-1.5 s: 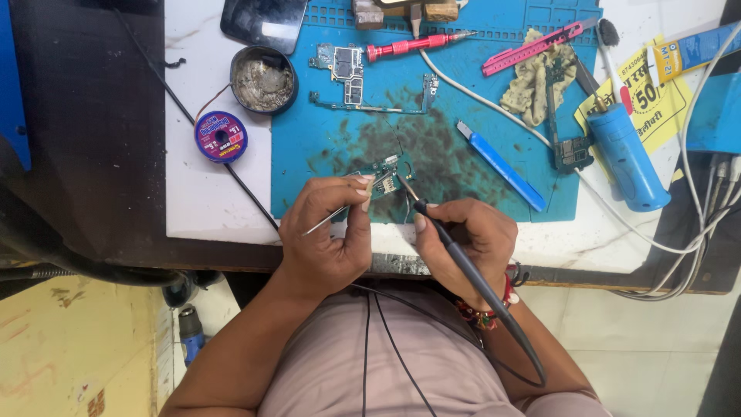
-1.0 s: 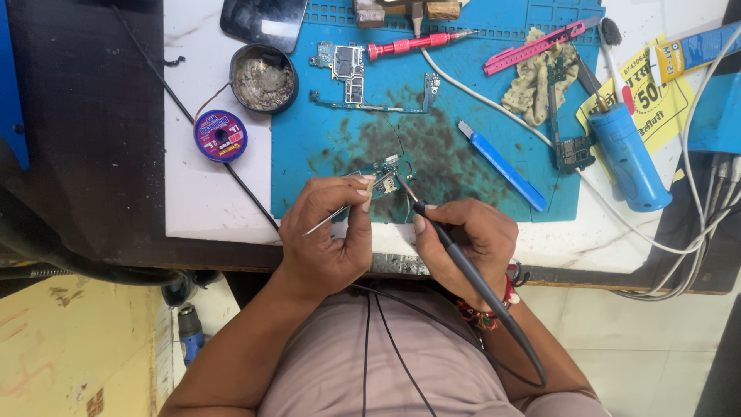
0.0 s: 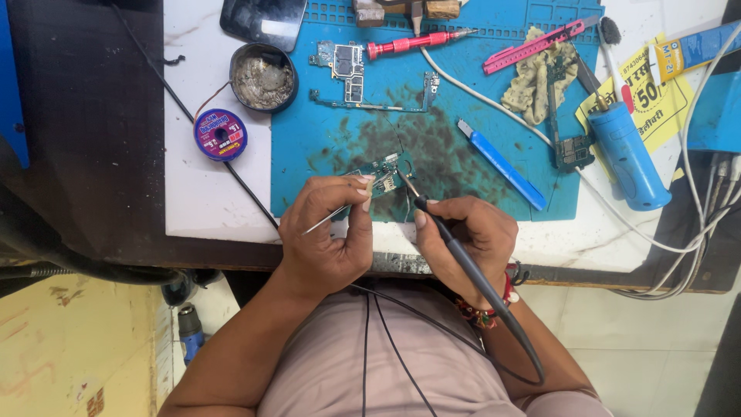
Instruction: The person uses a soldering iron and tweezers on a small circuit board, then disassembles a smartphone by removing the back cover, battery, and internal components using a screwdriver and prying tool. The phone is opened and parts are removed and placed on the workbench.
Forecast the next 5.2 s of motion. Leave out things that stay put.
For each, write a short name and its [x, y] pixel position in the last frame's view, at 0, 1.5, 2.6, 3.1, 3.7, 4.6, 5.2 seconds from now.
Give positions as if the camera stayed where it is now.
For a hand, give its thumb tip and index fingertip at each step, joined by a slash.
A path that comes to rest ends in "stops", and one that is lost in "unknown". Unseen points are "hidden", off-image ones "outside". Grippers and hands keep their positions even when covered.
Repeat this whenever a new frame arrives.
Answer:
metal tweezers: [347, 204] [349, 204] [348, 204] [348, 203] [346, 206] [348, 206] [318, 182]
left hand: [364, 196]/[358, 192] [364, 197]/[359, 193] [365, 195]/[359, 192] [364, 194]/[358, 192] [364, 196]/[358, 193] [364, 196]/[358, 192] [333, 183]/[335, 185]

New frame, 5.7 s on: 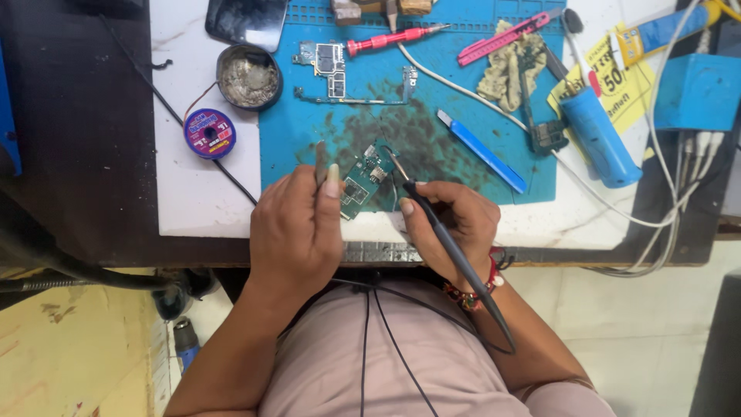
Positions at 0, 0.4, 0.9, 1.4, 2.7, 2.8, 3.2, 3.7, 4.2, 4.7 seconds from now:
soldering iron: [447, 241] [451, 235] [461, 223] [460, 235] [465, 230] [463, 229] [461, 224] [464, 226] [464, 211] [463, 202]
metal tweezers: [321, 174] [301, 178] [299, 149] [301, 137] [314, 142] [318, 141] [323, 139] [326, 142] [329, 135] [319, 130]
left hand: [333, 180]/[332, 188] [331, 161]/[327, 136] [340, 148]/[332, 136] [337, 140]/[324, 125] [353, 144]/[346, 135] [353, 144]/[347, 135] [358, 142]/[351, 134] [362, 144]/[356, 137] [355, 140]/[348, 130] [348, 136]/[341, 131]
right hand: [408, 201]/[423, 187] [413, 196]/[429, 182] [421, 192]/[429, 181] [418, 198]/[426, 187] [417, 199]/[430, 192] [416, 196]/[427, 189] [413, 191]/[426, 186] [417, 192]/[428, 185] [423, 183]/[434, 173] [417, 177]/[428, 165]

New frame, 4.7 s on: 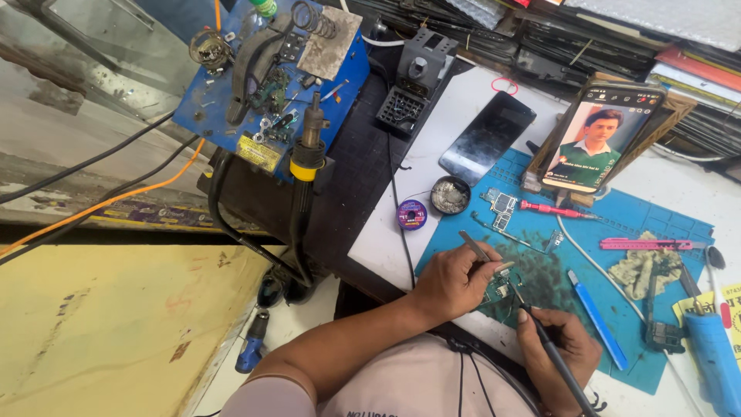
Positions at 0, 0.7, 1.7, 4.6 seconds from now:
soldering iron: [553, 354] [554, 357] [570, 387] [416, 47]
metal tweezers: [480, 253] [475, 249] [495, 245] hidden
left hand: [498, 265]/[494, 260] [507, 262]/[504, 256] [495, 264]/[501, 240] outside/[405, 257]
right hand: [524, 316]/[536, 312] [527, 311]/[538, 313] [545, 335]/[554, 337] [452, 64]/[458, 50]

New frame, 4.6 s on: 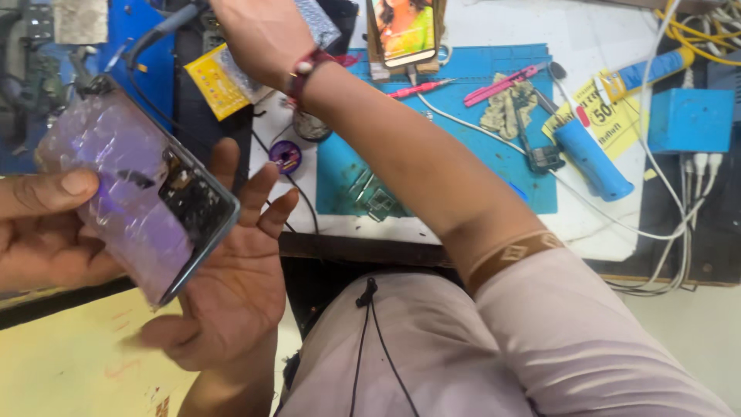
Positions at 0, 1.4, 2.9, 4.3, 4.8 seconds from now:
soldering iron: [177, 20] hidden hidden outside outside
small green circuit board: [373, 195] [373, 195] [373, 195] [493, 108] [495, 112]
shiny purple smartphone: [137, 191] [339, 118] [352, 57] [323, 14] [323, 14]
black smartphone with dark grey back: hidden hidden [488, 127] [347, 201] [331, 148]
blue craft knife: [484, 178] [484, 178] [484, 178] [484, 178] [475, 155]
left hand: [149, 341]/[172, 177] [336, 127]/[331, 113] [329, 72]/[311, 45] [332, 173]/[376, 167] [314, 131]/[352, 115]
right hand: [226, 22]/[220, 5] [394, 174]/[392, 152] [517, 176]/[512, 160] [518, 103]/[516, 105] [469, 158]/[478, 139]

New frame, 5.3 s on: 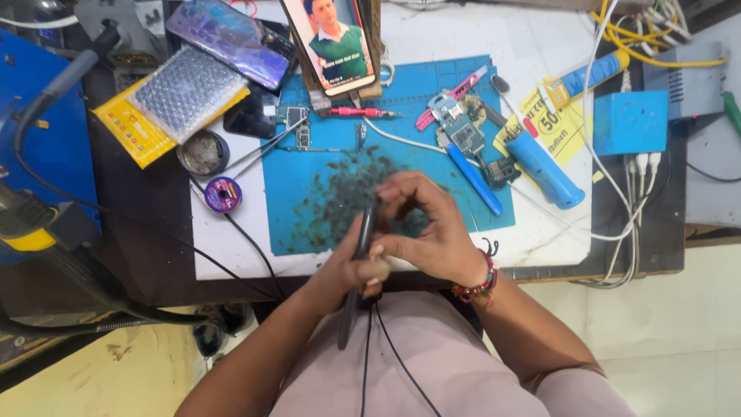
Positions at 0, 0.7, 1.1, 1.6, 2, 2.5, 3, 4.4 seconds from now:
black smartphone with dark grey back: [358, 272] [371, 252] [363, 268] [365, 262] [377, 265] [375, 285] [374, 286] [377, 259]
left hand: [383, 264]/[392, 220] [374, 286]/[396, 232] [369, 274]/[403, 237] [324, 212]/[397, 220] [393, 306]/[404, 243] [379, 325]/[402, 248] [377, 318]/[398, 245] [387, 305]/[395, 246]
right hand: [377, 248]/[386, 199] [385, 257]/[414, 229] [383, 248]/[406, 218] [390, 234]/[406, 212] [394, 264]/[421, 234] [397, 278]/[425, 254] [396, 275]/[423, 257] [392, 276]/[403, 268]

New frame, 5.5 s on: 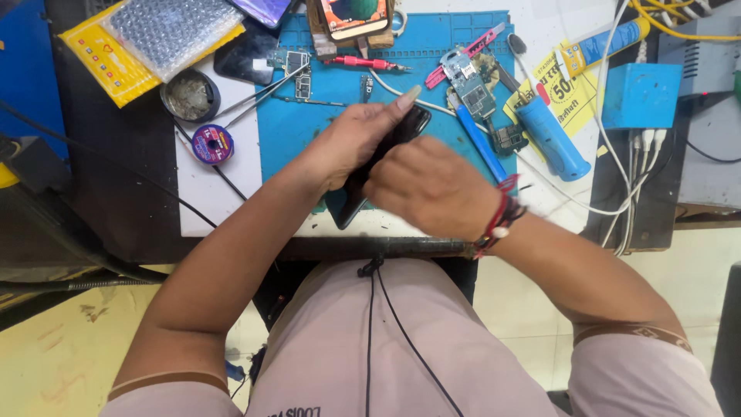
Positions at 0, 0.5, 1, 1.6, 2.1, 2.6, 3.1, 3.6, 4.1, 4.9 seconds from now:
black smartphone with dark grey back: [373, 166] [403, 166] [389, 150] [368, 161] [369, 161] [360, 156] [356, 154] [358, 155] [367, 156] [391, 157]
left hand: [407, 98]/[411, 133] [412, 120]/[398, 123] [358, 165]/[374, 164] [381, 150]/[368, 131] [380, 145]/[368, 131] [384, 153]/[353, 125] [386, 154]/[352, 122] [394, 160]/[352, 113] [384, 158]/[358, 111] [416, 200]/[368, 118]
right hand: [385, 200]/[367, 188] [431, 165]/[418, 143] [417, 202]/[416, 178] [424, 214]/[419, 196] [425, 211]/[428, 183] [427, 209]/[419, 192] [421, 212]/[412, 195] [411, 219]/[419, 194] [403, 198]/[415, 155] [424, 130]/[421, 104]

